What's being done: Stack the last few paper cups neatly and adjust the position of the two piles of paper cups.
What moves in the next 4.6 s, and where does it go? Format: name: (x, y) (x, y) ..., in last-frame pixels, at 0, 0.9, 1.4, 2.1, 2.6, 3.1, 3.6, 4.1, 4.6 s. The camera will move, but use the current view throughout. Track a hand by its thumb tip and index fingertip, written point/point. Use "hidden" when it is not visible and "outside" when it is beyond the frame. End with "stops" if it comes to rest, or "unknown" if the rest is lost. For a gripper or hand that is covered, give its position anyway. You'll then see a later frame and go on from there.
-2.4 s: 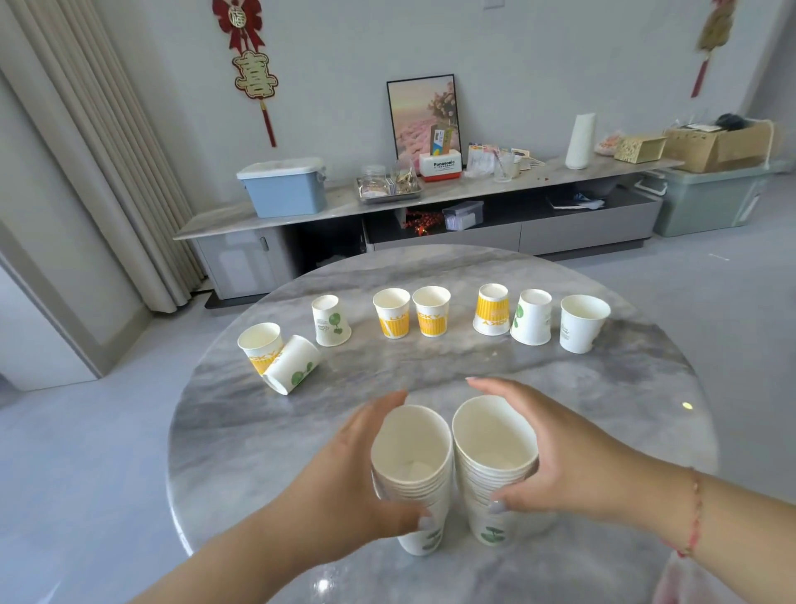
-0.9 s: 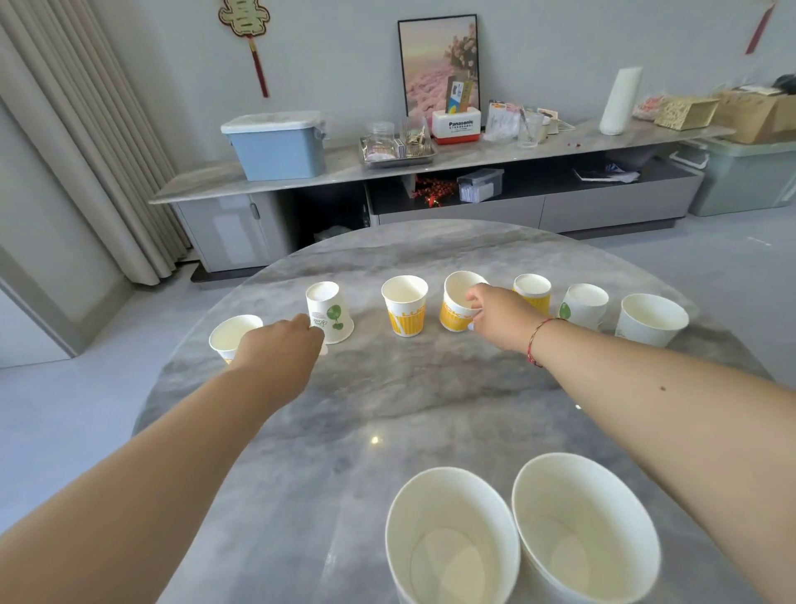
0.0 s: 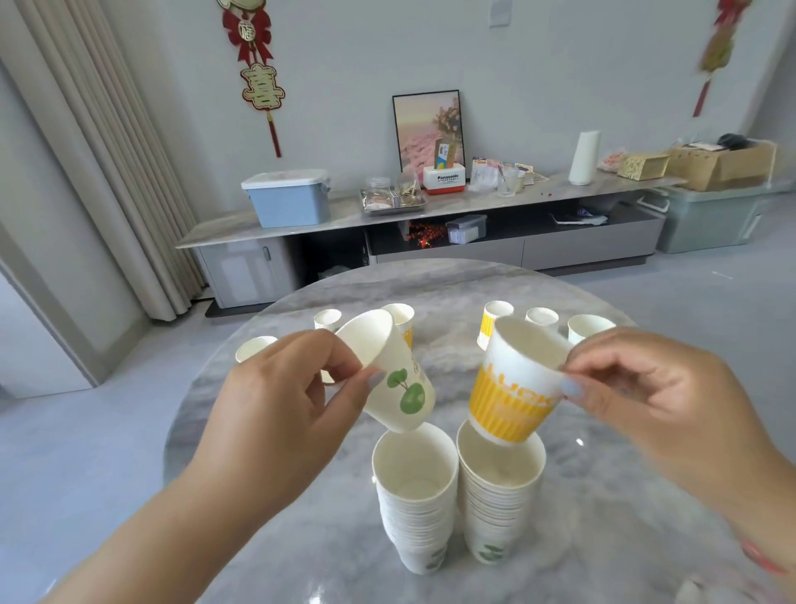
yellow and white paper cup: (255, 349) (255, 349) (276, 353) (475, 338) (474, 323) (503, 363) hidden hidden hidden
white paper cup with green leaf print: (328, 321) (328, 321) (328, 321) (328, 321) (328, 321) (328, 321) (328, 321) (338, 331) (341, 341)
yellow and white paper cup: (400, 323) (400, 323) (400, 323) (399, 321) (396, 316) (408, 391) hidden hidden hidden
left hand: (380, 375)/(354, 390) (293, 364)/(293, 359) (282, 373)/(276, 372) (405, 335)/(401, 313) (385, 319)/(382, 316) (401, 407)/(376, 397) (347, 353)/(340, 356) (341, 344)/(330, 311) (336, 346)/(321, 325)
right hand: (564, 386)/(565, 389) (538, 346)/(535, 366) (506, 375)/(508, 392) (484, 337)/(499, 345) (484, 319)/(498, 329) (551, 357)/(553, 372) (564, 363)/(527, 390) (524, 345)/(507, 378) (521, 355)/(508, 385)

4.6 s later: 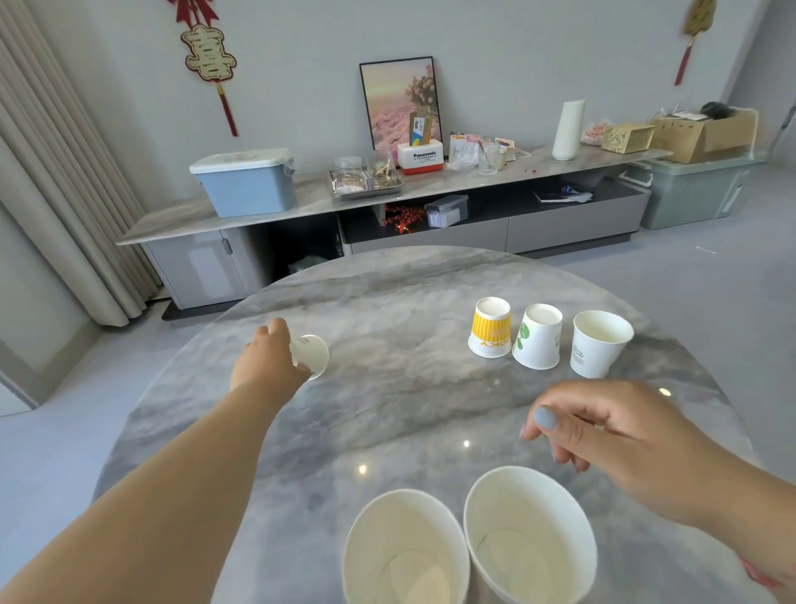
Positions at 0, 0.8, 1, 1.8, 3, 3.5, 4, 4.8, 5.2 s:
white paper cup with green leaf print: (308, 357) (464, 389) (442, 364) (423, 353) hidden hidden hidden hidden hidden
yellow and white paper cup: (490, 328) (490, 328) (490, 328) (490, 328) (490, 328) (490, 328) (490, 328) (492, 345) (516, 288)
white paper cup with green leaf print: (537, 336) (541, 337) (541, 337) (503, 297) hidden hidden hidden hidden hidden
white paper cup with green print: (598, 342) (598, 342) (598, 342) hidden (610, 349) (534, 329) (413, 378) (362, 393) (358, 363)
left hand: (302, 364)/(282, 339) (482, 397)/(454, 369) (449, 380)/(409, 375) (426, 340)/(388, 365) (398, 384)/(400, 371) (382, 373)/(390, 369) (396, 384)/(394, 386) (350, 405)/(352, 410) (331, 377)/(331, 384)
right hand: (562, 418)/(528, 435) (518, 352)/(522, 330) (543, 311)/(548, 293) (512, 309)/(507, 273) (616, 320)/(609, 306) (554, 344)/(554, 333) (484, 344)/(481, 322) (493, 356)/(489, 324) (509, 267)/(518, 262)

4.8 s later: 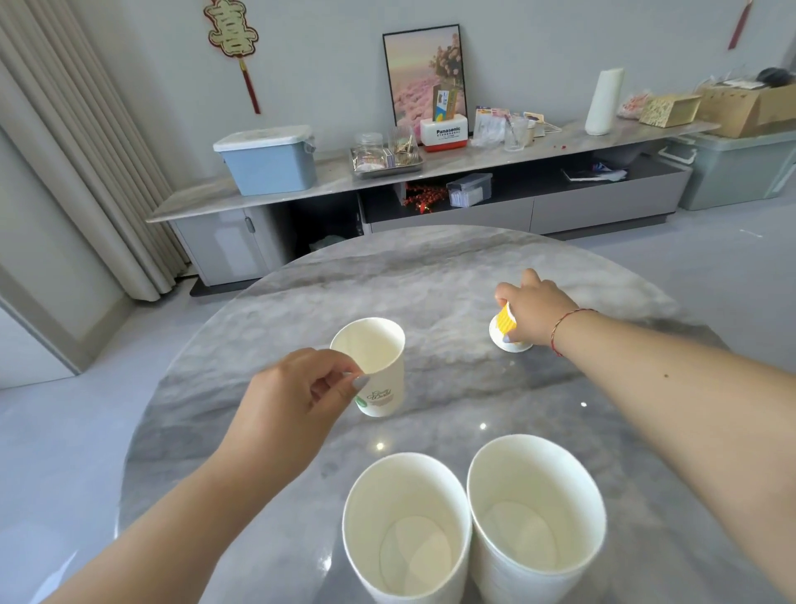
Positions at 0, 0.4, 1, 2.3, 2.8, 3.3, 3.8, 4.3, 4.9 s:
yellow and white paper cup: (509, 325) (536, 263) (627, 502) hidden hidden hidden hidden hidden hidden
white paper cup with green print: (372, 365) (360, 331) (426, 597) hidden hidden hidden hidden hidden hidden
stack of white paper cups: (407, 536) (407, 536) (407, 536) (365, 516) (218, 356) (187, 319) stops
stack of white paper cups: (534, 523) (534, 523) (534, 523) (467, 481) (350, 437) (342, 432) (230, 412) (187, 391) (190, 389)
left hand: (360, 377)/(363, 382) (335, 343)/(337, 351) (364, 545)/(367, 537) (404, 590)/(372, 497) (264, 392)/(223, 362) (220, 401)/(182, 369) (211, 507)/(230, 426) (184, 466)/(194, 401) (195, 458)/(179, 414)
right hand: (510, 336)/(506, 304) (524, 240)/(536, 237) (547, 535)/(519, 372) (448, 581)/(450, 434) (327, 504)/(340, 399) (321, 513)/(321, 406) (234, 475)/(247, 433) (204, 453)/(202, 415) (208, 454)/(226, 399)

